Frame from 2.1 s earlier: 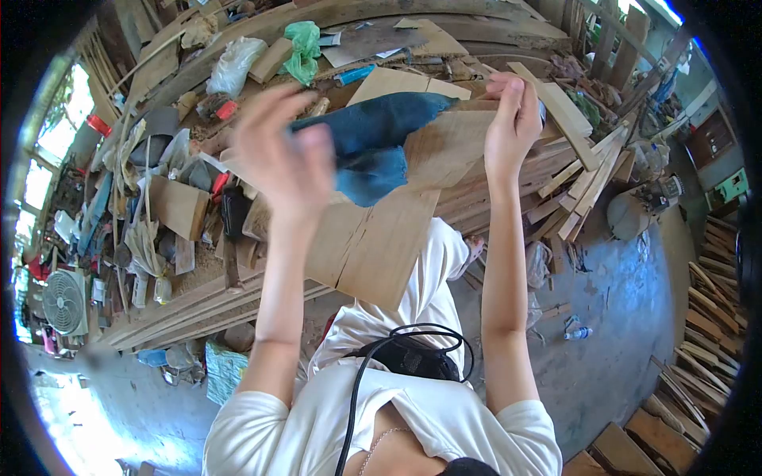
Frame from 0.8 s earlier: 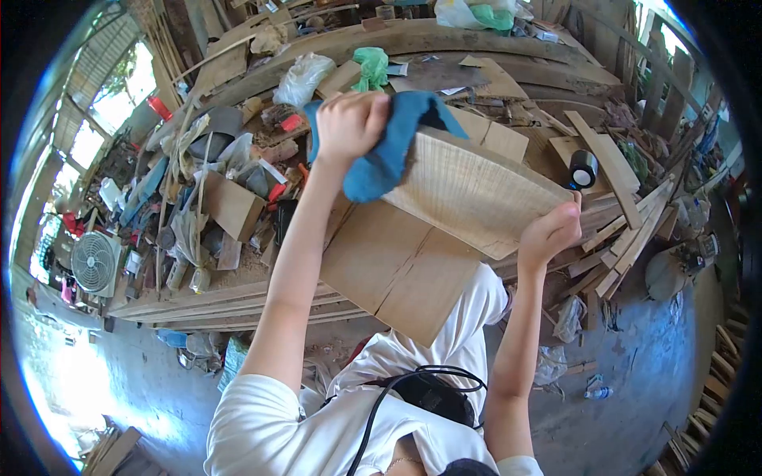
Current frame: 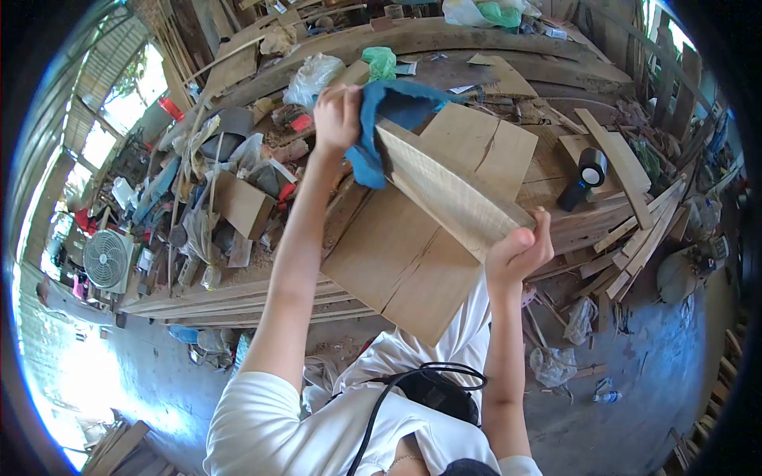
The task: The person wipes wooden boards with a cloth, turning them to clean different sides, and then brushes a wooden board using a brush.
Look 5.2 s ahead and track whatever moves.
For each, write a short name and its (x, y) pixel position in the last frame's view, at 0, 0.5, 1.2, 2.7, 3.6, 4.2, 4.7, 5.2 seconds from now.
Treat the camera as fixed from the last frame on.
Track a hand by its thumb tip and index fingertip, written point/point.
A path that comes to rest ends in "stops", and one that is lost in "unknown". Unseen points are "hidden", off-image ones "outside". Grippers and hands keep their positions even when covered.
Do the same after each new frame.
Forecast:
blue cloth: (379, 121) (416, 144) (430, 184) (377, 122) (247, 172) (358, 173) (421, 221) (410, 166)
square light wooden board: (435, 190) (438, 188) (413, 168) (415, 204) (417, 251) (449, 232) (447, 232) (441, 231)
left hand: (361, 89)/(365, 98) (402, 107)/(408, 114) (493, 215)/(482, 200) (340, 90)/(346, 105) (200, 147)/(219, 144) (348, 149)/(337, 138) (409, 249)/(419, 232) (422, 174)/(428, 163)
right hand: (530, 224)/(521, 215) (507, 228)/(509, 215) (505, 244)/(507, 228) (444, 278)/(452, 228) (467, 310)/(446, 292) (527, 286)/(521, 261) (451, 240)/(475, 211) (451, 243)/(468, 215)

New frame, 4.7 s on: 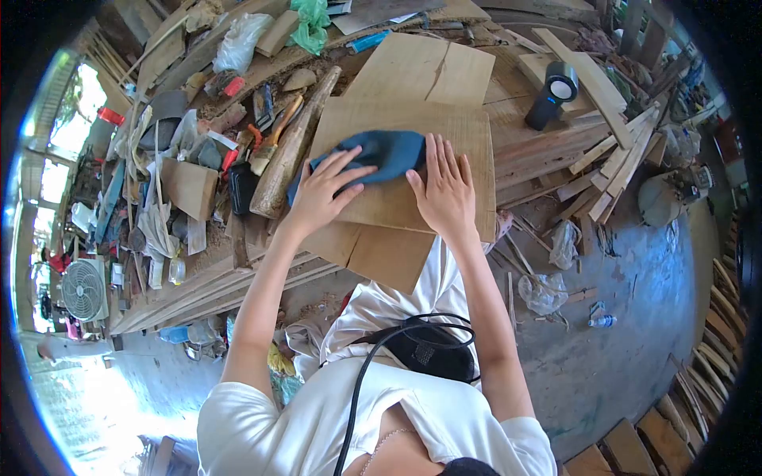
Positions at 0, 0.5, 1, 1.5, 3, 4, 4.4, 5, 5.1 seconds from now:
blue cloth: (371, 157) (352, 102) (358, 198) (334, 171) (316, 188) (354, 121) (364, 138) (368, 101) (361, 120)
square light wooden board: (402, 164) (396, 165) (395, 168) (394, 169) (408, 164) (394, 166) (397, 150) stops
left hand: (363, 191)/(371, 170) (366, 107)/(371, 95) (354, 221)/(364, 203) (356, 181)/(350, 172) (339, 197)/(335, 184) (382, 126)/(378, 119) (394, 152)/(390, 145) (399, 101)/(394, 96) (392, 130)/(387, 125)
right hand: (409, 173)/(431, 136) (410, 176)/(424, 142) (410, 176)/(419, 144) (411, 175)/(415, 146) (412, 173)/(420, 145) (415, 173)/(416, 146) (422, 152)/(429, 125) stops

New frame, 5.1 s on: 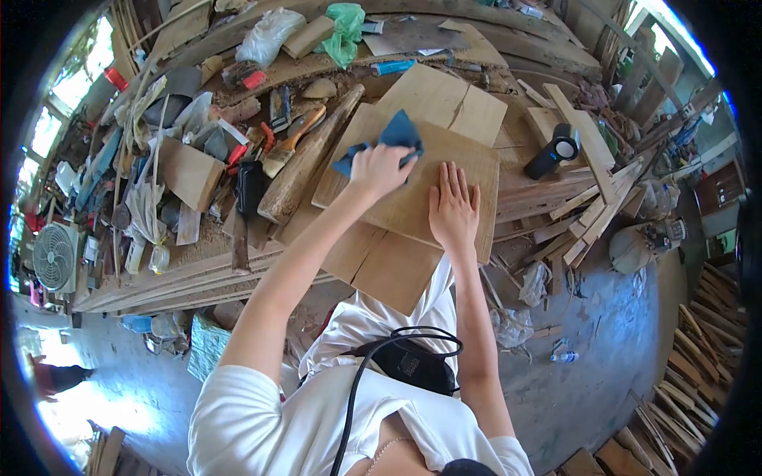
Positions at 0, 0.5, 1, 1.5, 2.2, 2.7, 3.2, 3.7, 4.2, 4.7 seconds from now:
blue cloth: (385, 145) (369, 134) (357, 203) (361, 136) (349, 153) (334, 219) (347, 171) (364, 150) (373, 225) (379, 203)
left hand: (412, 160)/(406, 154) (401, 138)/(403, 127) (364, 215)/(370, 199) (366, 129)/(383, 119) (352, 144)/(364, 130) (328, 225)/(345, 200) (347, 174)/(361, 155) (375, 138)/(387, 125) (373, 221)/(399, 201) (382, 208)/(407, 186)

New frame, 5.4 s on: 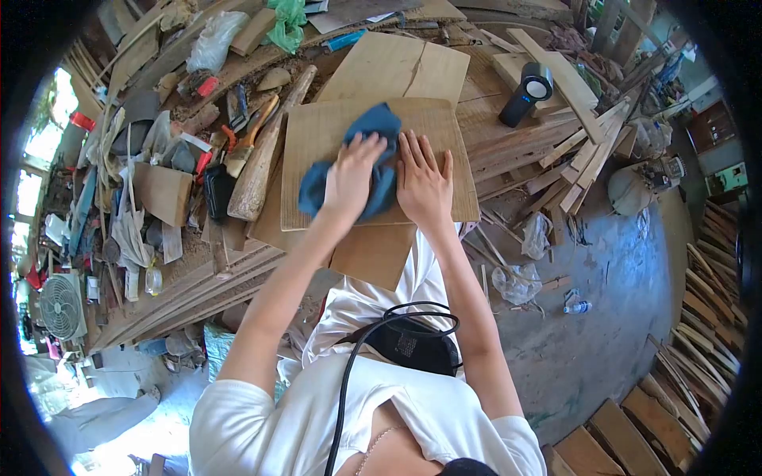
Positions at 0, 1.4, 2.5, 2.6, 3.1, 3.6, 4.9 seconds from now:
blue cloth: (360, 164) (358, 181) (427, 199) (426, 199) (427, 200) (422, 201) (423, 159)
square light wooden board: (375, 161) (369, 164) (380, 164) (377, 164) (376, 164) (355, 163) (342, 171)
left hand: (361, 164)/(381, 140) (303, 176)/(304, 155) (309, 174)/(312, 151) (306, 174)/(310, 152) (305, 175)/(309, 153) (307, 180)/(304, 156) (324, 172)/(310, 147)
right hand: (402, 164)/(406, 135) (317, 206)/(337, 161) (440, 191)/(453, 178) (440, 191)/(451, 179) (438, 192)/(451, 182) (439, 189)/(447, 171) (424, 123)/(435, 112)

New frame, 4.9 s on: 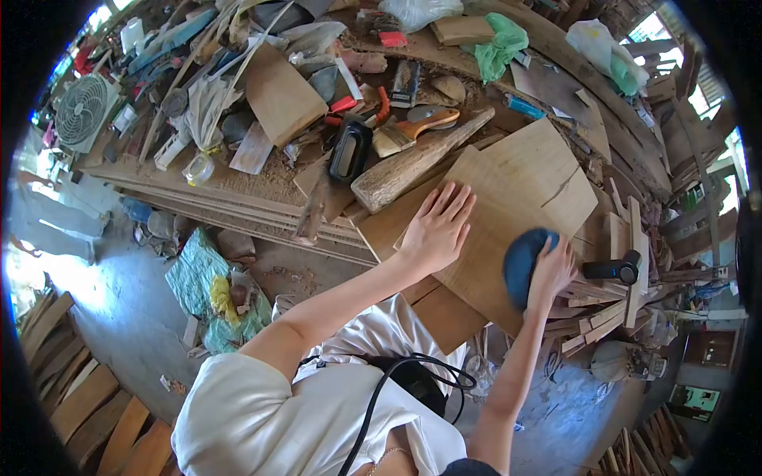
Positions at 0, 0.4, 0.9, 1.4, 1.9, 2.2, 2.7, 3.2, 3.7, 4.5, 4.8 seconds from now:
blue cloth: (527, 265) (519, 305) (544, 233) (531, 311) (557, 237) (524, 315) (543, 251) (525, 273) (524, 269) (520, 244) (507, 258)
square light wooden board: (482, 238) (496, 234) (497, 239) (496, 247) (498, 248) (505, 253) (501, 257) (498, 262) (497, 258) stops
right hand: (550, 242)/(561, 240) (541, 289)/(550, 286) (565, 217)/(574, 215) (539, 323)/(551, 305) (564, 251)/(571, 242) (526, 332)/(537, 322) (539, 227)/(565, 217) (510, 275)/(514, 256) (514, 245)/(552, 236) (515, 226)/(524, 214) (496, 252)/(507, 233)

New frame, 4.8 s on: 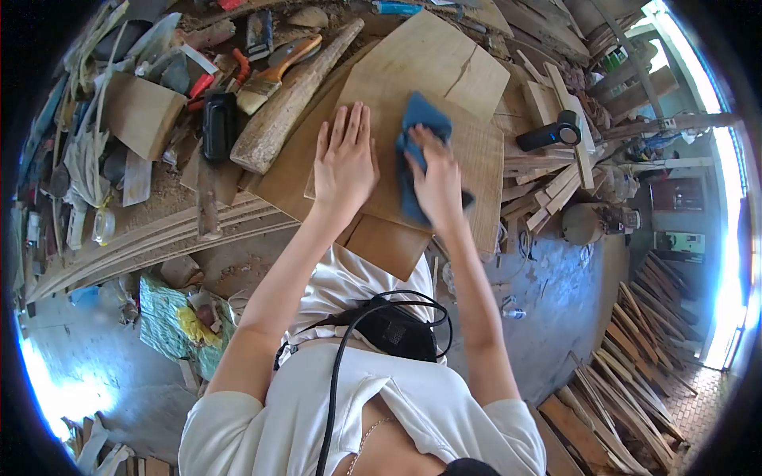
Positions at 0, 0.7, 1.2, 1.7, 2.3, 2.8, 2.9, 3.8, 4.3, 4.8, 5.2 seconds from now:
blue cloth: (425, 157) (415, 160) (407, 110) (489, 259) (468, 254) (485, 237) (472, 216) (407, 86) (428, 106) (361, 196) (330, 187)
square light wooden board: (411, 158) (411, 152) (413, 151) (417, 158) (413, 155) (385, 122) (359, 105) (300, 49) stops
left hand: (368, 140)/(363, 107) (368, 139)/(363, 107) (369, 140)/(365, 107) (367, 139)/(359, 106) (347, 132)/(325, 115) (283, 126)/(266, 104) (253, 119)/(237, 100) (211, 64)/(205, 57) (142, 130)/(123, 130) (131, 132)/(139, 142) (136, 119)/(141, 140)
right hand: (411, 155)/(415, 132) (401, 161)/(406, 135) (393, 93)/(400, 78) (491, 252)/(497, 242) (494, 212)/(484, 223) (508, 186)/(495, 192) (496, 161)/(484, 169) (410, 42)/(406, 58) (450, 56)/(439, 64) (358, 146)/(357, 157) (317, 141)/(327, 155)

